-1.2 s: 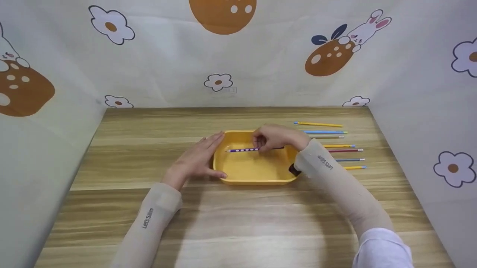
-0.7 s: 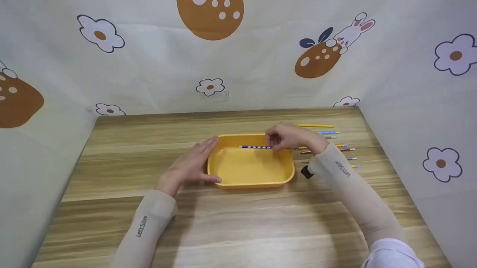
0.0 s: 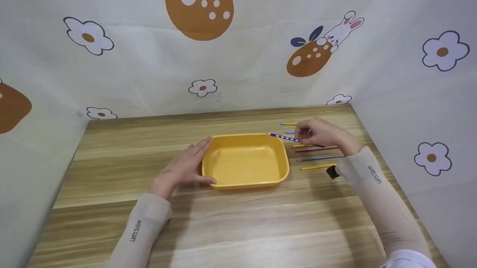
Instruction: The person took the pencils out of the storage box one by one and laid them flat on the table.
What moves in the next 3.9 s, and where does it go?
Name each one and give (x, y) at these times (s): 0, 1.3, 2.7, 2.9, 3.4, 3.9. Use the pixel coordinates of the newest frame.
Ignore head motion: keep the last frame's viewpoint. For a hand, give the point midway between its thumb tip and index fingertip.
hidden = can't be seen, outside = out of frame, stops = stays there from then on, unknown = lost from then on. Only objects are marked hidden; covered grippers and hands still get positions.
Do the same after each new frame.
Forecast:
purple pencil with white dots: (296, 140) (326, 169) (329, 177) stops
right hand: (296, 143) (327, 172) (330, 179) stops

